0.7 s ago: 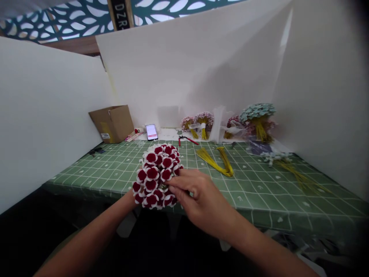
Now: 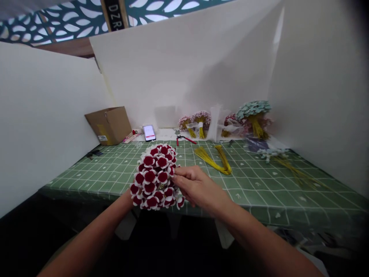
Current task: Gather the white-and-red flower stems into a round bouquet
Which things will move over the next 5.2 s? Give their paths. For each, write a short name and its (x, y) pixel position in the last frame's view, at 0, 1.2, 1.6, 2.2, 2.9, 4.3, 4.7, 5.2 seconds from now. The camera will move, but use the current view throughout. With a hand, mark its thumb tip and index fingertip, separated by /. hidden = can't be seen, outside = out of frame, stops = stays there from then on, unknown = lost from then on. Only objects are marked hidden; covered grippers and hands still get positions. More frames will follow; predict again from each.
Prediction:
bouquet of white-and-red flowers with yellow stems: (155, 178) (157, 176) (160, 177) (163, 179) (164, 168) (169, 170) (166, 169) (171, 176)
right hand: (173, 178)/(181, 191) (167, 176)/(167, 175) (174, 174)/(165, 176) (176, 176)/(170, 176) (171, 180)/(161, 174) (172, 178)/(165, 173) (167, 178)/(164, 172) (181, 165)/(173, 164)

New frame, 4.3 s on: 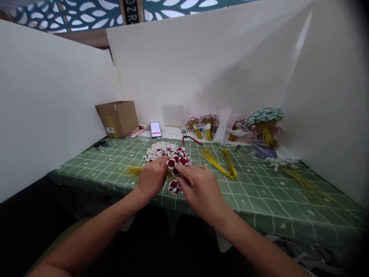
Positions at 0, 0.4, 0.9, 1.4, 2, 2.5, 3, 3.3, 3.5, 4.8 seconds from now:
bouquet of white-and-red flowers with yellow stems: (176, 168) (174, 167) (179, 174) (179, 187) (178, 194) (178, 203) (177, 197) (175, 194) (175, 194) (164, 192)
left hand: (164, 165)/(165, 164) (162, 164)/(163, 164) (164, 165)/(165, 167) (169, 167)/(169, 170) (175, 172)/(173, 174) (177, 177)/(177, 179) (177, 172)/(174, 175) (173, 169)/(171, 172) (173, 169)/(170, 171) (161, 168)/(161, 170)
right hand: (180, 177)/(173, 170) (177, 176)/(173, 170) (193, 165)/(185, 163) (186, 176)/(184, 182) (188, 176)/(181, 180) (182, 186)/(182, 188) (183, 175)/(181, 182) (185, 182)/(184, 188) (186, 184)/(181, 189) (185, 164)/(177, 162)

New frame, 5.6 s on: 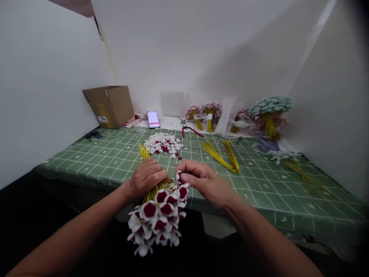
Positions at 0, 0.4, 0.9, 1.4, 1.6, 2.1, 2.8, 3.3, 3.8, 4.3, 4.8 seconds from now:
bouquet of white-and-red flowers with yellow stems: (158, 214) (158, 189) (159, 166) (159, 170) (162, 171) (163, 168) (160, 163) (159, 162) (159, 162) (160, 164) (161, 164)
right hand: (177, 177)/(176, 181) (194, 165)/(191, 157) (188, 167)/(180, 165) (186, 166)/(183, 167) (186, 168)/(182, 169) (184, 167)/(180, 167) (180, 172)/(177, 169) (180, 169)/(178, 166) (180, 171)/(175, 165) (181, 174)/(174, 172) (184, 172)/(182, 172)

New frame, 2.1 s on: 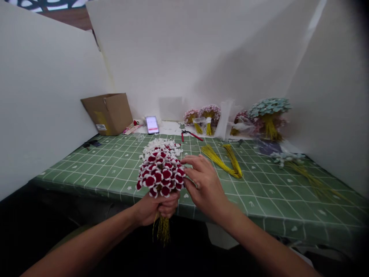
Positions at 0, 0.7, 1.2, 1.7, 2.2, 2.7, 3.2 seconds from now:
left hand: (178, 195)/(166, 203) (174, 186)/(164, 200) (171, 181)/(170, 191) (173, 183)/(166, 195) (176, 189)/(167, 202) (174, 186)/(169, 199) (174, 188)/(165, 199)
right hand: (184, 176)/(180, 176) (179, 182)/(176, 179) (179, 179)/(177, 175) (179, 181)/(174, 175) (180, 184)/(173, 182) (184, 182)/(181, 182) (178, 188)/(171, 183)

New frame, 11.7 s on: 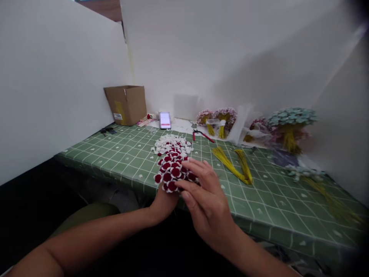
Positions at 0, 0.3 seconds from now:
right hand: (187, 194)/(175, 187) (193, 188)/(183, 185)

